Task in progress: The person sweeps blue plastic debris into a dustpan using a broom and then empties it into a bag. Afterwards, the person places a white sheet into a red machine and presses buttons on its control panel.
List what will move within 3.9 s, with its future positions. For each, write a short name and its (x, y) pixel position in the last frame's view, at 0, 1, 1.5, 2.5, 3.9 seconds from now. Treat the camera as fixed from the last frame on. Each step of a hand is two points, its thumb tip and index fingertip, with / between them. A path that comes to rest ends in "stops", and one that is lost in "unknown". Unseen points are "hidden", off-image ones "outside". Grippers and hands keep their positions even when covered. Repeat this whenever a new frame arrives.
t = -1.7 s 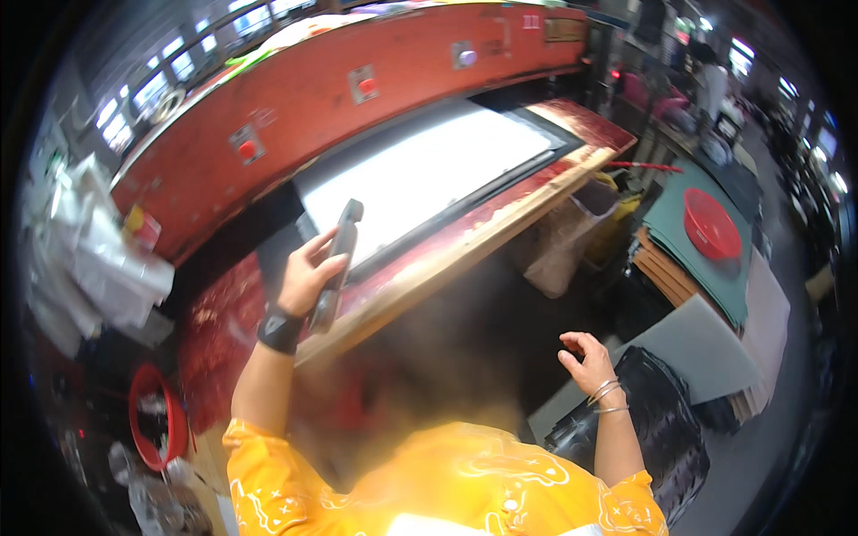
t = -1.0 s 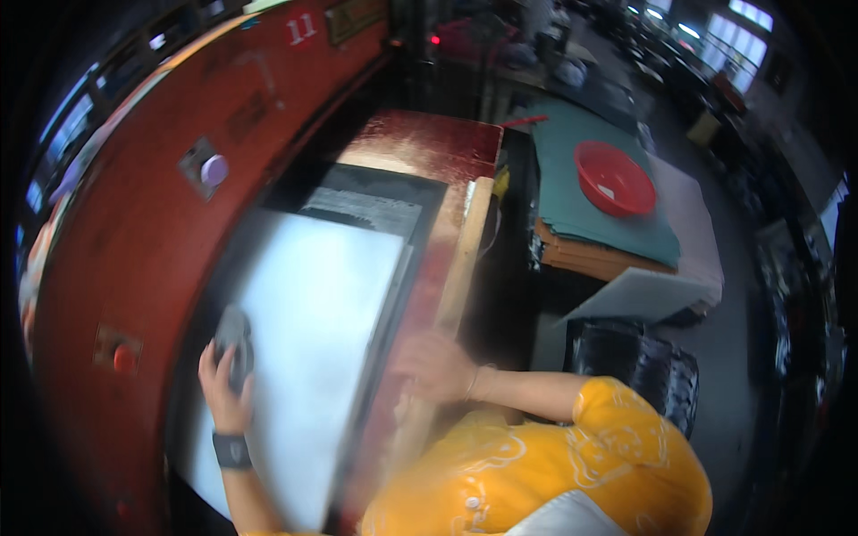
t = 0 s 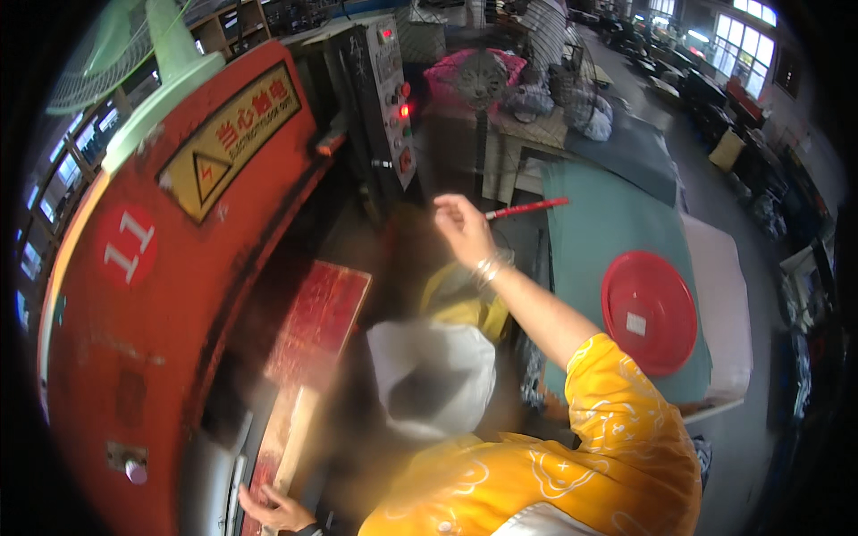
red sliding press table with wooden edge: (288, 402) (282, 348) stops
left hand: (262, 488)/(240, 487) (213, 464)/(200, 479) (202, 466)/(189, 480) (203, 469)/(192, 479) (207, 475)/(195, 484)
right hand: (437, 218)/(436, 204) (396, 95)/(394, 112) (415, 190)/(400, 199) (402, 186)/(401, 172) (385, 99)/(391, 110)

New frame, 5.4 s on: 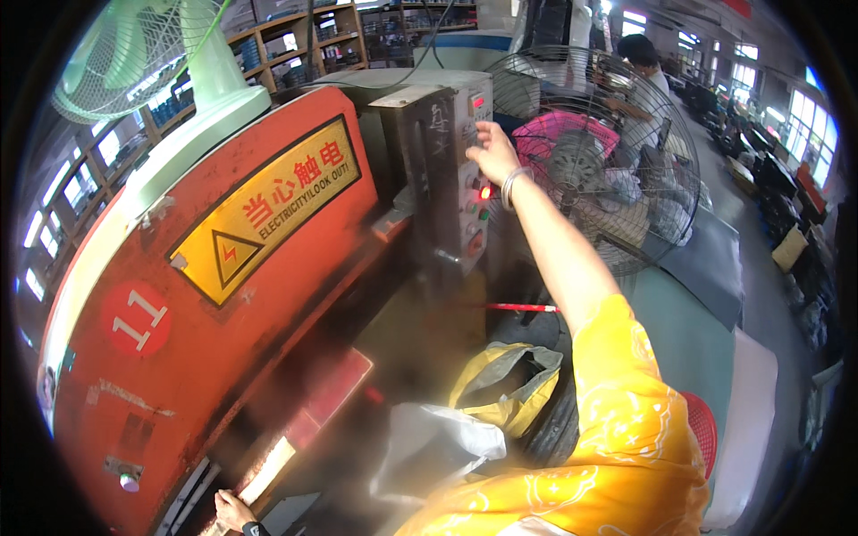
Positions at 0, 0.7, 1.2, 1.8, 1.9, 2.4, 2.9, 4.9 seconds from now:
sole-shaped metal cutting die: hidden (166, 520) (166, 520) (189, 485) (222, 459) (260, 476) stops
white sheet: hidden (209, 533) (209, 533) (209, 533) (209, 533) (211, 525) (209, 526) outside
red sliding press table with wooden edge: (288, 442) outside outside outside stops
left hand: (218, 489)/(225, 493) outside outside outside unknown
right hand: (468, 153)/(479, 125) (337, 431)/(313, 424) (193, 516)/(166, 501) (216, 491)/(193, 458) (248, 473)/(236, 433) (262, 521)/(263, 503) (269, 524)/(268, 509) (472, 197)/(470, 177)

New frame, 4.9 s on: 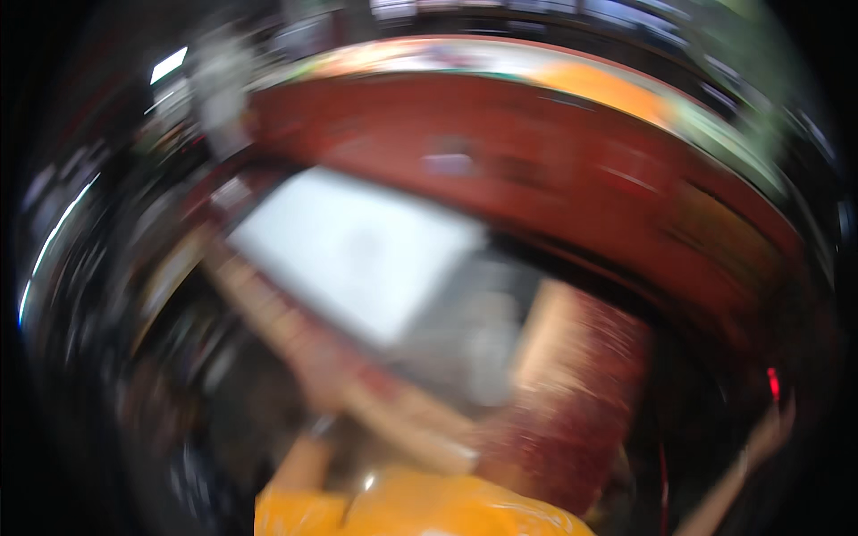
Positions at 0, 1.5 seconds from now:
left hand: (335, 351)/(299, 330) (347, 376)/(339, 347)
right hand: (783, 396)/(794, 385) (794, 342)/(803, 310)

